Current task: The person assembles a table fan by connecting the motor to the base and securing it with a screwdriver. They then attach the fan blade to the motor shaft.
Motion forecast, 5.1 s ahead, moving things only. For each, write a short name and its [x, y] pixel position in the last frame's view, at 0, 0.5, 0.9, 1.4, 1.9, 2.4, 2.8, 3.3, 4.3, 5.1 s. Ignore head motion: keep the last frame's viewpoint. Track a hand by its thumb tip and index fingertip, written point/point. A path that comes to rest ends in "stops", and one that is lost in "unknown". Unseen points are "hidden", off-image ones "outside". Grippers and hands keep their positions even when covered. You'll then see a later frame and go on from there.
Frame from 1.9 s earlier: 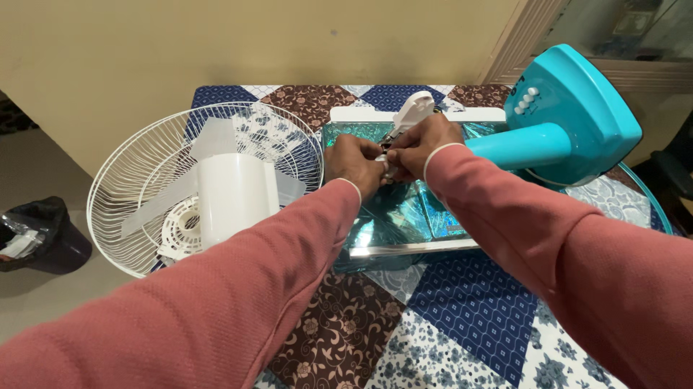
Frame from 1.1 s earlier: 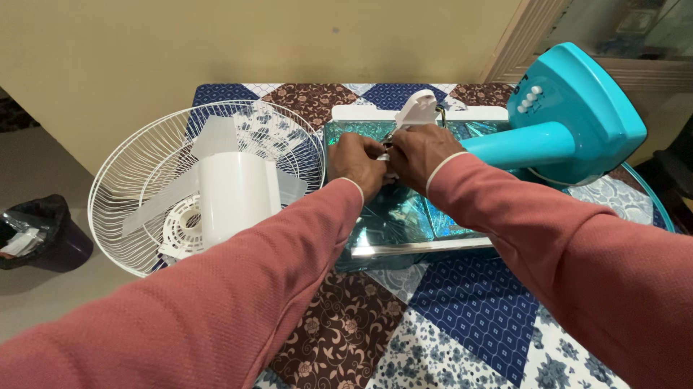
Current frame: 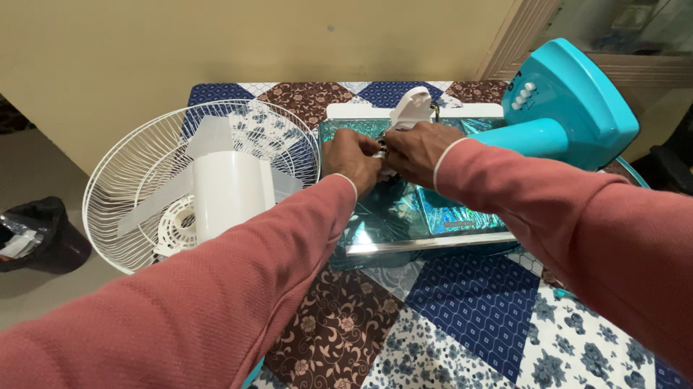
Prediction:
fan motor with white bracket: [388, 149] [388, 147] [386, 147] [386, 145] [392, 133] [338, 147] [338, 147] [338, 147] [392, 161] [394, 155]
yellow screwdriver: hidden hidden hidden hidden hidden [580, 278] [583, 274] [620, 249] [434, 149] [423, 141]
left hand: [389, 167]/[378, 150] [387, 163]/[378, 150] [387, 164]/[377, 151] [388, 154]/[381, 149] [401, 151]/[379, 132] [526, 200]/[535, 188] [583, 236]/[590, 227] [578, 240]/[585, 228] [393, 193]/[360, 155] [386, 182]/[375, 152]
right hand: [392, 159]/[400, 151] [393, 150]/[405, 152] [389, 155]/[405, 146] [384, 148]/[398, 157] [500, 176]/[515, 186] [584, 249]/[585, 249] [594, 288]/[578, 273] [624, 263]/[616, 256] [436, 154]/[428, 136] [425, 140]/[424, 128]

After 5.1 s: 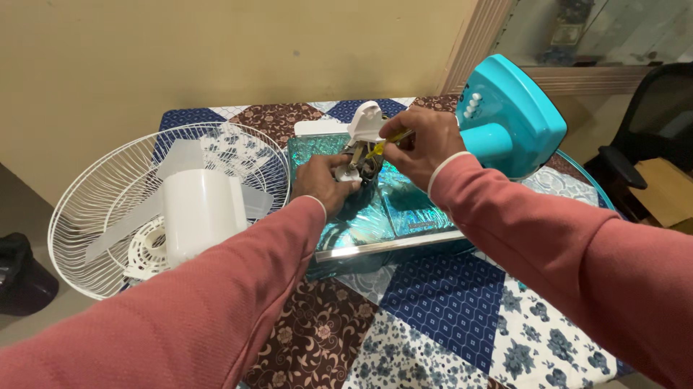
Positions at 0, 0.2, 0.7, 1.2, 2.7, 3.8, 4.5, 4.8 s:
yellow screwdriver: [383, 145] [384, 144] [383, 145] [366, 145] [358, 146] [370, 140] [368, 143] [359, 148]
right hand: [386, 145]/[384, 133] [387, 143]/[385, 132] [383, 146]/[382, 138] [362, 135]/[364, 133] [363, 135]/[374, 133] [373, 148]/[379, 129] [371, 149]/[385, 124] [365, 142]/[370, 135]

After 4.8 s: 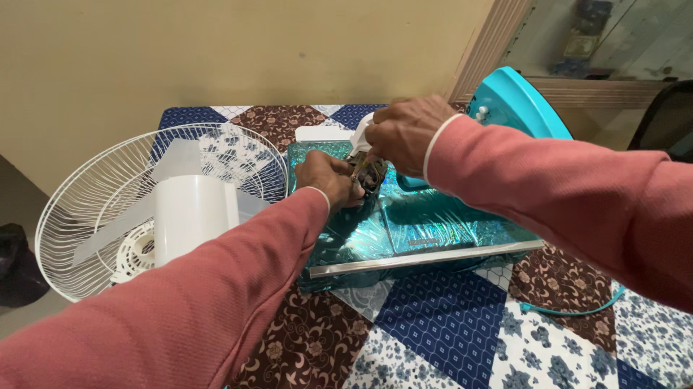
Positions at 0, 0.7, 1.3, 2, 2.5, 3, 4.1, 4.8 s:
right hand: [376, 154]/[381, 146] [372, 155]/[383, 149] [383, 153]/[382, 145] [374, 161]/[394, 148] [397, 159]/[388, 152] [376, 157]/[404, 154] [382, 160]/[392, 156] [387, 171]/[406, 164]

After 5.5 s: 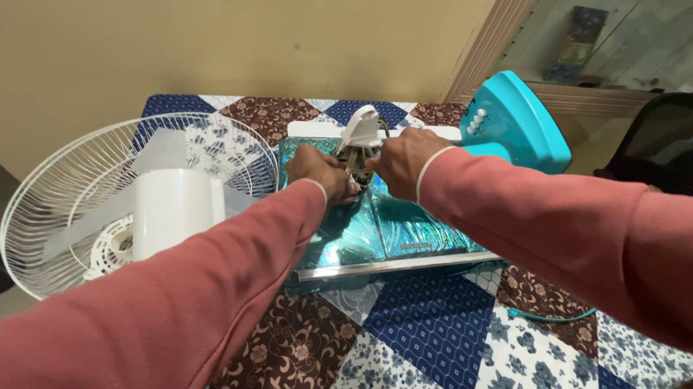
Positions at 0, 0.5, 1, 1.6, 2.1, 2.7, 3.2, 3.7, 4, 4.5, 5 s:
yellow screwdriver: [368, 168] [375, 164] [365, 160] [366, 160] [375, 162] [363, 165] [370, 169] [362, 168] [360, 173] [366, 171] [430, 209]
right hand: [369, 164]/[397, 173] [373, 154]/[388, 178] [378, 159]/[378, 155] [370, 160]/[388, 156] [368, 172]/[382, 151] [368, 165]/[386, 155] [366, 162]/[386, 179] [376, 168]/[377, 164] [373, 172]/[377, 170] [370, 160]/[377, 179] [424, 198]/[427, 216]

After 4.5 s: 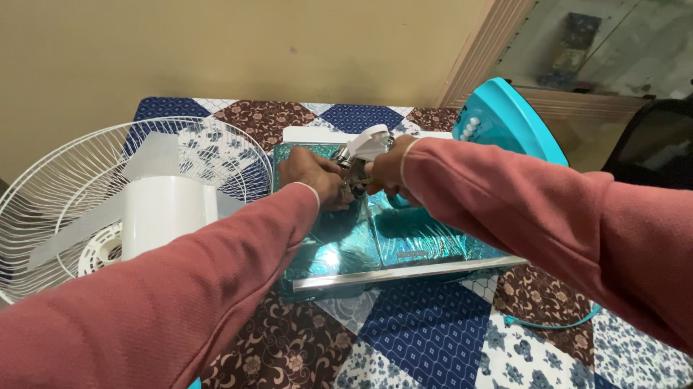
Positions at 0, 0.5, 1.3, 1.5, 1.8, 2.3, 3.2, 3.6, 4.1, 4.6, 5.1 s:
fan motor with white bracket: [354, 173] [359, 166] [347, 171] [344, 172] [334, 177] [336, 177] [346, 179] [357, 196] [358, 196] [366, 205] [372, 209]
turquoise fan base with neck: [505, 125] [505, 125] [505, 125] [505, 125] [505, 125] [505, 125] [589, 174] [572, 160] [578, 164] [578, 174] [572, 170]
yellow screwdriver: [367, 180] [431, 220] [536, 316] [539, 319] hidden hidden [571, 320] stops
left hand: [351, 188]/[344, 179] [351, 182]/[347, 172] [340, 181]/[336, 172] [338, 182]/[331, 177] [326, 199]/[315, 189] [296, 165]/[294, 213] [330, 161]/[344, 186] [350, 177]/[349, 194] [350, 162]/[350, 190] [388, 177]/[359, 211] [393, 184]/[371, 209]
right hand: [370, 169]/[378, 187] [425, 208]/[428, 226] [526, 310]/[524, 311] [540, 325]/[547, 319] [557, 326]/[550, 315] [541, 274]/[547, 260] [482, 176]/[467, 191] [496, 165]/[487, 178] [497, 177]/[493, 187] [490, 192]/[487, 200] [497, 194]/[488, 202]

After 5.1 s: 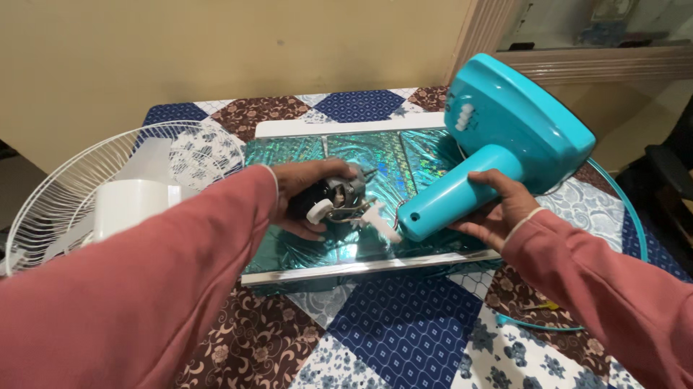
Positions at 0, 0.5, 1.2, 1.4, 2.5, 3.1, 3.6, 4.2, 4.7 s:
fan motor with white bracket: [338, 198] [295, 200] [285, 207] [284, 213] [290, 196] [326, 141] [286, 158] [267, 158] [251, 149]
turquoise fan base with neck: [501, 146] [527, 161] [501, 169] [503, 164] [505, 170] [505, 170] [520, 138] [531, 127] [549, 149]
left hand: [354, 171]/[341, 198] [296, 165]/[301, 195] [285, 173]/[289, 211] [292, 179]/[292, 218] [285, 154]/[299, 205] [333, 191]/[335, 129] [300, 131]/[302, 155] [284, 134]/[264, 144] [273, 110]/[226, 153]
right hand: [478, 175]/[479, 184] [474, 169]/[469, 175] [450, 181]/[445, 186] [451, 170]/[448, 180] [340, 211]/[330, 184] [358, 191]/[341, 153] [466, 214]/[428, 177] [499, 138]/[456, 115] [518, 111]/[489, 101]

